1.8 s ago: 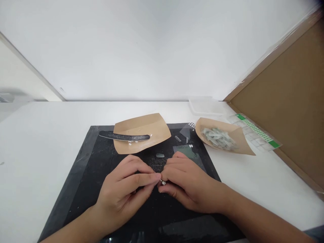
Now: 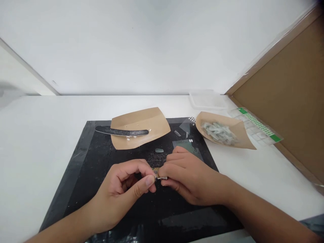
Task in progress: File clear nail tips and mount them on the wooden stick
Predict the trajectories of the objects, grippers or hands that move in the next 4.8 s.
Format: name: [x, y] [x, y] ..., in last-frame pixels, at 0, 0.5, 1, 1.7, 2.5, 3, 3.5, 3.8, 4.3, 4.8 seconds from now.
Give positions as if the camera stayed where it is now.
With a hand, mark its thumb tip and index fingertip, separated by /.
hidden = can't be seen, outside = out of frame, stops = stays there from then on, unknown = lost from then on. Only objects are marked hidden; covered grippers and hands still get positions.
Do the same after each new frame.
small metal nail tip holder: [161, 178] [161, 178] [162, 182] [161, 182] [163, 178] [164, 176] [164, 175] [163, 174] [164, 172] [167, 170]
left hand: [154, 176]/[155, 186] [157, 181]/[155, 185] [154, 183]/[155, 191] [153, 179]/[152, 191] [144, 171]/[139, 193] [145, 168]/[148, 171] [151, 179]/[154, 186] [150, 175]/[155, 178] [150, 169]/[146, 178] [143, 161]/[139, 159]
right hand: [163, 182]/[164, 183] [161, 182]/[163, 182] [162, 184]/[166, 186] [163, 185]/[166, 186] [165, 182]/[164, 185] [165, 180]/[161, 180] [165, 179]/[161, 180] [165, 178]/[162, 178] [164, 176]/[163, 177] [168, 174]/[166, 177]

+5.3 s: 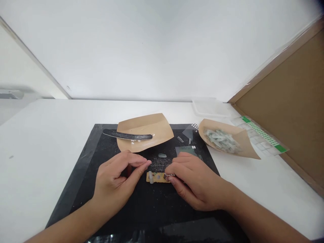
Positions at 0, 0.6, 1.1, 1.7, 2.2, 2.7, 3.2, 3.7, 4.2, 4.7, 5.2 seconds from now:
small metal nail tip holder: [170, 175] [168, 174] [168, 174] [167, 173] [166, 174] [166, 174] [171, 161] [171, 162] [169, 163] [163, 179] [162, 181]
left hand: [146, 162]/[146, 164] [145, 169]/[152, 161] [140, 163]/[144, 165] [138, 167]/[141, 170] [146, 168]/[146, 177] [146, 175]/[134, 186] [137, 157]/[139, 151] [127, 140]/[129, 134] [128, 145]/[129, 142] [152, 177]/[156, 173] [153, 182]/[157, 178]
right hand: [171, 179]/[170, 184] [170, 179]/[169, 182] [170, 178]/[169, 181] [169, 177]/[168, 180] [168, 177]/[167, 180] [169, 176]/[165, 178] [174, 163]/[164, 158] [174, 164]/[168, 162] [172, 165]/[164, 161] [166, 180]/[157, 178] [163, 187]/[158, 182]

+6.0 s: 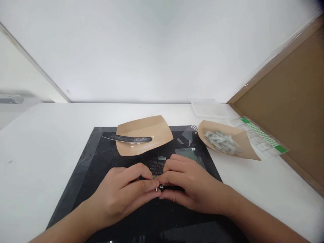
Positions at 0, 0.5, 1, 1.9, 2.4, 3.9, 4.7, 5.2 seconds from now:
small metal nail tip holder: [159, 188] [159, 187] [158, 182] stops
left hand: [153, 189]/[157, 185] [155, 189]/[156, 187] [157, 196]/[156, 176] [153, 184]/[154, 175] [150, 183]/[151, 176] [152, 188]/[152, 179] [153, 188]/[154, 179] [151, 190]/[152, 176]
right hand: [160, 198]/[158, 186] [162, 192]/[159, 183] [161, 182]/[159, 180] [159, 183]/[159, 179] [163, 182]/[162, 181] stops

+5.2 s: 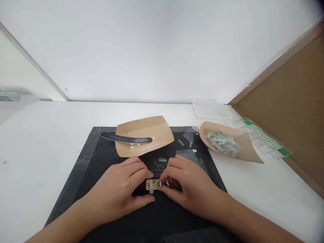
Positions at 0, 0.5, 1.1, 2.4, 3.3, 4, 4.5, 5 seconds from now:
clear nail tip: [163, 160] [163, 160] [163, 160] hidden [159, 179] [157, 180] [159, 178] [174, 158]
left hand: [151, 194]/[152, 179] [151, 188]/[151, 182] [146, 174]/[152, 173] [149, 184]/[161, 182] [150, 180]/[157, 181] [151, 181]/[155, 191] [154, 179]/[160, 184] [123, 142]/[125, 129]
right hand: [163, 187]/[164, 185] [162, 192]/[163, 183] [178, 153]/[171, 151] [167, 177]/[162, 177] [160, 185]/[159, 180] [159, 183]/[162, 182] [160, 178]/[161, 181] [175, 160]/[174, 160]

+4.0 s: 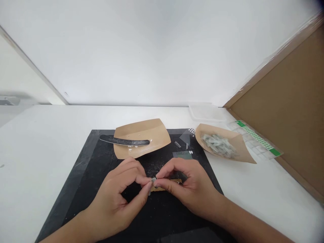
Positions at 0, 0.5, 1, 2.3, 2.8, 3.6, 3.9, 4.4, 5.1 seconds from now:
black curved nail file: [125, 142] [125, 142] [125, 142] [132, 148] [130, 149] [143, 155] [146, 162] [149, 163] [146, 170]
clear nail tip: [154, 180] [156, 178] [170, 159] [172, 151] [170, 151] [168, 151] [163, 152] [164, 153] [161, 156]
brown paper tray with white scraps: [141, 138] [141, 138] [141, 138] [149, 146] [150, 147] stops
left hand: [148, 181]/[151, 191] [150, 179]/[156, 184] [121, 145]/[123, 132] [123, 145]/[120, 135] [124, 147]/[121, 145] [136, 156]/[137, 156] [144, 165]/[144, 165] [145, 167]/[147, 164] [147, 174]/[157, 158]
right hand: [155, 183]/[158, 182] [157, 178]/[157, 181] [171, 161]/[170, 161] [174, 153]/[174, 156] [173, 153]/[173, 156] [172, 154]/[171, 157] [171, 154]/[170, 160] [168, 158]/[168, 162] [166, 159]/[168, 164]

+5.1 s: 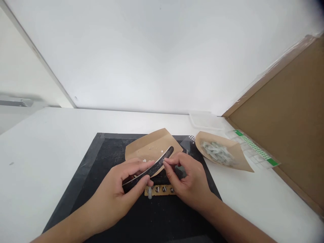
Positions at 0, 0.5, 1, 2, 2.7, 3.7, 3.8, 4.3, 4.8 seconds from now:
right hand: [168, 163]/[169, 168] [170, 161]/[172, 165] [170, 160]/[171, 164] [170, 159]/[171, 161] [169, 157]/[169, 157] [171, 160]/[171, 163] stops

